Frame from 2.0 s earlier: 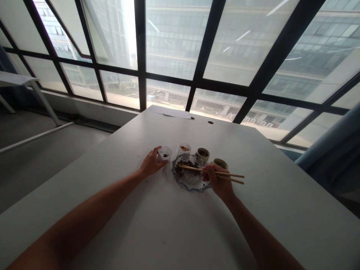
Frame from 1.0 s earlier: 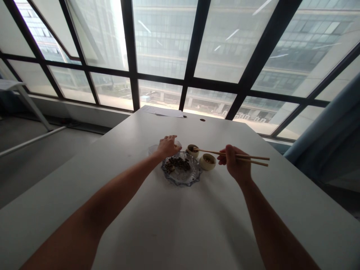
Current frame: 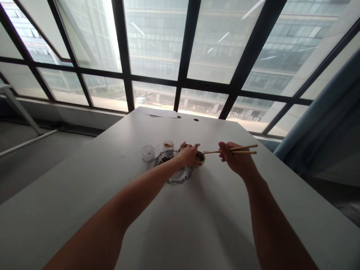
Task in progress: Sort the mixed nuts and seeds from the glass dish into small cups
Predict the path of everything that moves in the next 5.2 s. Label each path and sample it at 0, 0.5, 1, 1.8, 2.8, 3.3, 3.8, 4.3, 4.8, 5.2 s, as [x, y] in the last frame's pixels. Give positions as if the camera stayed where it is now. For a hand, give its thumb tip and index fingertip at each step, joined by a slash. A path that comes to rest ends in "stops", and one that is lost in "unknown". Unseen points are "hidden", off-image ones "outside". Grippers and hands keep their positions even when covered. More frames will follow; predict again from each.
pair of wooden chopsticks: [229, 151] [208, 158] [201, 162] [171, 158] [189, 165] [192, 163] [213, 153] [225, 149] [217, 152] [199, 160]
left hand: [202, 165]/[201, 145] [160, 143]/[159, 137] [151, 155]/[144, 143] [153, 159]/[150, 146] [152, 158]/[149, 146] [152, 158]/[148, 146] [168, 148]/[163, 136] [202, 164]/[201, 148] [184, 150]/[184, 139] [151, 151]/[148, 144]
right hand: [219, 143]/[221, 154] [199, 151]/[201, 162] [190, 159]/[195, 167] [161, 155]/[164, 160] [180, 158]/[184, 169] [185, 155]/[185, 164] [205, 144]/[203, 152] [216, 138]/[215, 150] [208, 142]/[207, 153] [189, 155]/[191, 162]

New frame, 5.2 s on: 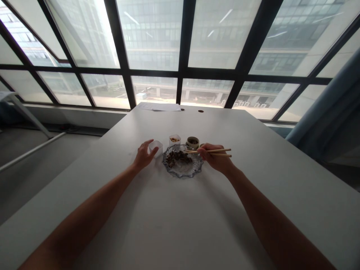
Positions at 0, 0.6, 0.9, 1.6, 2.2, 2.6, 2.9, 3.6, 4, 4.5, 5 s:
pair of wooden chopsticks: [209, 152] [214, 146] [217, 147] [223, 143] [207, 154] [206, 157] [221, 146] [206, 157] [206, 161] [221, 158] [200, 151]
left hand: [157, 147]/[154, 140] [160, 153]/[153, 138] stops
right hand: [198, 149]/[200, 155] [213, 134]/[208, 145] [215, 136]/[208, 145] [218, 132]/[213, 140] [197, 150]/[202, 159] [195, 154]/[202, 163] [211, 138]/[211, 145] [195, 152]/[201, 162] [196, 156]/[202, 166] [218, 148]/[213, 155] [193, 144]/[190, 151]

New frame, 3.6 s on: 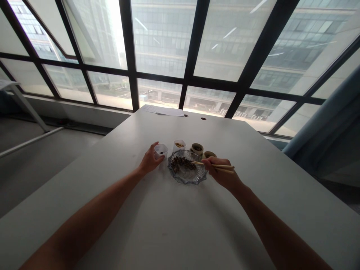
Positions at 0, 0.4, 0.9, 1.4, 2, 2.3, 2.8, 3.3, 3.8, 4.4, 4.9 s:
pair of wooden chopsticks: [213, 166] [214, 169] [228, 167] [209, 159] [211, 156] [203, 160] [215, 158] [214, 161] [221, 163] [223, 160] [239, 154]
left hand: [162, 156]/[158, 142] [162, 156]/[158, 142] [162, 157]/[158, 141] [161, 157]/[159, 141] [163, 156]/[158, 141] [162, 156]/[158, 141] [163, 156]/[158, 142] [163, 156]/[159, 142] [163, 156]/[158, 142] [165, 151]/[157, 139] [201, 154]/[197, 138]
right hand: [203, 160]/[208, 170] [204, 164]/[209, 174] [227, 157]/[219, 164] [203, 152]/[198, 158] [204, 145]/[201, 157] [194, 153]/[196, 164] [206, 151]/[209, 163] [205, 154]/[207, 164] [212, 154]/[211, 163] [221, 150]/[216, 159] [249, 144]/[238, 153]

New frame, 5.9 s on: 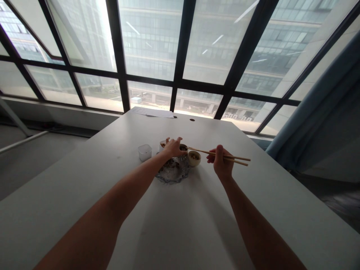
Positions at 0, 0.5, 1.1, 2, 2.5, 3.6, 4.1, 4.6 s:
pair of wooden chopsticks: [218, 154] [200, 162] [204, 155] [198, 161] [195, 164] [192, 156] [186, 156] [188, 160]
left hand: [186, 153]/[182, 139] [162, 147]/[161, 140] [147, 158]/[140, 144] stops
right hand: [220, 144]/[211, 152] [191, 156]/[195, 166] [198, 149]/[198, 153] [190, 153]/[193, 165] [185, 158]/[191, 170] [179, 150]/[188, 164] [176, 149]/[184, 161] [178, 153]/[183, 163]

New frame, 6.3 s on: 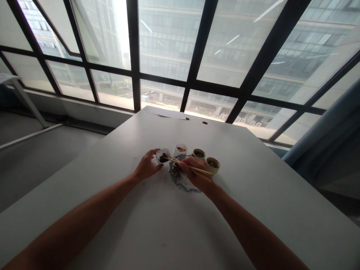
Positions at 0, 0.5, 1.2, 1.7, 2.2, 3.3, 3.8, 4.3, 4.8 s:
pair of wooden chopsticks: [190, 167] [193, 167] [174, 150] [174, 151] [182, 161] [210, 175] [222, 165] [242, 166] [249, 160]
left hand: [163, 164]/[161, 150] [163, 164]/[161, 150] [158, 158]/[153, 146] [158, 158]/[153, 146] [161, 163]/[159, 150] [161, 161]/[156, 148] [162, 157]/[155, 142] [203, 161]/[199, 143] [204, 156]/[204, 138]
right hand: [181, 163]/[182, 168] [185, 161]/[185, 168] [169, 143]/[173, 154] [168, 144]/[172, 155] [171, 157]/[175, 164] [199, 166]/[202, 181] [222, 152]/[215, 163] [236, 155]/[230, 163] [254, 148]/[240, 157]

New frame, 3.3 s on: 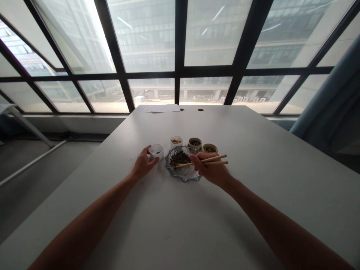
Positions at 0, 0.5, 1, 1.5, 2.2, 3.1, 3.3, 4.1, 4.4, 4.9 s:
pair of wooden chopsticks: [202, 162] [214, 149] [235, 146] [242, 139] [230, 147] [212, 155] [214, 153] [227, 148] [226, 151] [207, 167]
green ceramic cup of dark seeds: [195, 145] [195, 145] [196, 144] [197, 138] [194, 144] stops
left hand: [157, 157]/[151, 145] [157, 153]/[148, 140] [200, 149]/[193, 132] [199, 143]/[196, 125] [198, 147]/[191, 136] [155, 154]/[150, 146] [155, 155]/[150, 146] [160, 161]/[150, 147] [163, 155]/[151, 143] [162, 154]/[155, 146]
right hand: [189, 155]/[196, 169] [211, 136]/[208, 148] [226, 136]/[223, 145] [244, 125]/[233, 137] [221, 136]/[218, 151] [203, 151]/[207, 161] [204, 148]/[206, 158] [222, 139]/[217, 146] [219, 143]/[213, 150] [198, 163]/[198, 167]

